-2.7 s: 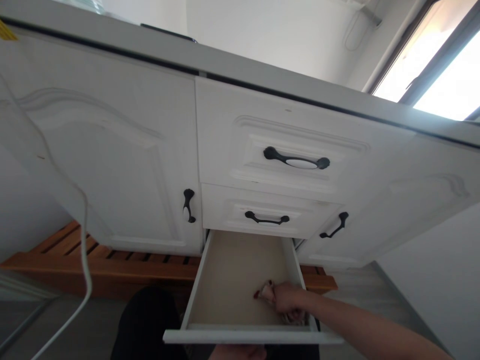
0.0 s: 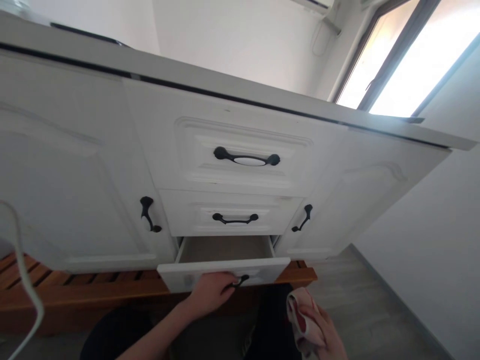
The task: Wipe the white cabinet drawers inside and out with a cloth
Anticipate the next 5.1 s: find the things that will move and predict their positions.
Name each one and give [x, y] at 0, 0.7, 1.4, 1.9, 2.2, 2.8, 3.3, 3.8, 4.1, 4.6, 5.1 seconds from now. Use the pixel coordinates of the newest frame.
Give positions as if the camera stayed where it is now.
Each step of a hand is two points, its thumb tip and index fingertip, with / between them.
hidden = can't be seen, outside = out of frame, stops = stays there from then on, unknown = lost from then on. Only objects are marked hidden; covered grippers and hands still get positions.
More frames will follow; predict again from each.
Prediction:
pink cleaning cloth: [305, 320] [289, 259] [186, 256] [205, 263] [236, 261] [235, 256] [176, 266] [222, 276] [260, 273] [222, 337] [227, 320]
white drawer with black handle: [224, 267] [228, 252] stops
left hand: [231, 290]/[238, 285] [187, 305]/[195, 284] [125, 328]/[112, 321] [113, 336]/[96, 333] [120, 331]/[104, 327] [118, 332]/[103, 327] [112, 336]/[97, 332] [111, 338]/[95, 334] [121, 328]/[105, 328] [188, 310]/[194, 296] [224, 312]/[228, 296]
right hand: [311, 330]/[300, 312] [290, 265]/[300, 247] [180, 264]/[174, 248] [207, 268]/[189, 261] [242, 265]/[227, 255] [239, 260]/[237, 244] [183, 269]/[163, 266] [228, 274]/[214, 274] [262, 276]/[251, 275] [232, 328]/[228, 308] [235, 298]/[221, 300]

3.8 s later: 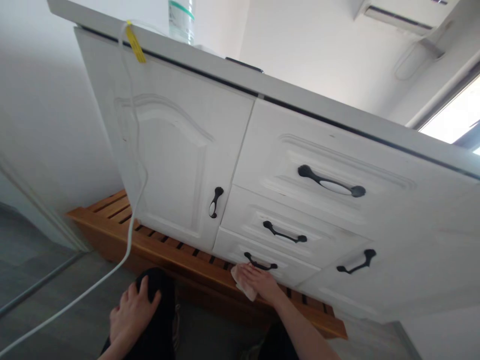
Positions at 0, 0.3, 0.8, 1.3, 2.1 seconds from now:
pink cleaning cloth: [245, 280] [283, 297] [245, 344] [251, 329] [251, 327]
left hand: [156, 288]/[145, 279] [163, 284]/[152, 277] [217, 299]/[219, 287] [250, 320]/[252, 304] [245, 316]/[248, 307]
right hand: [251, 281]/[238, 275] [284, 301]/[273, 294] [258, 341]/[253, 317] [264, 312]/[248, 306] [262, 320]/[246, 316]

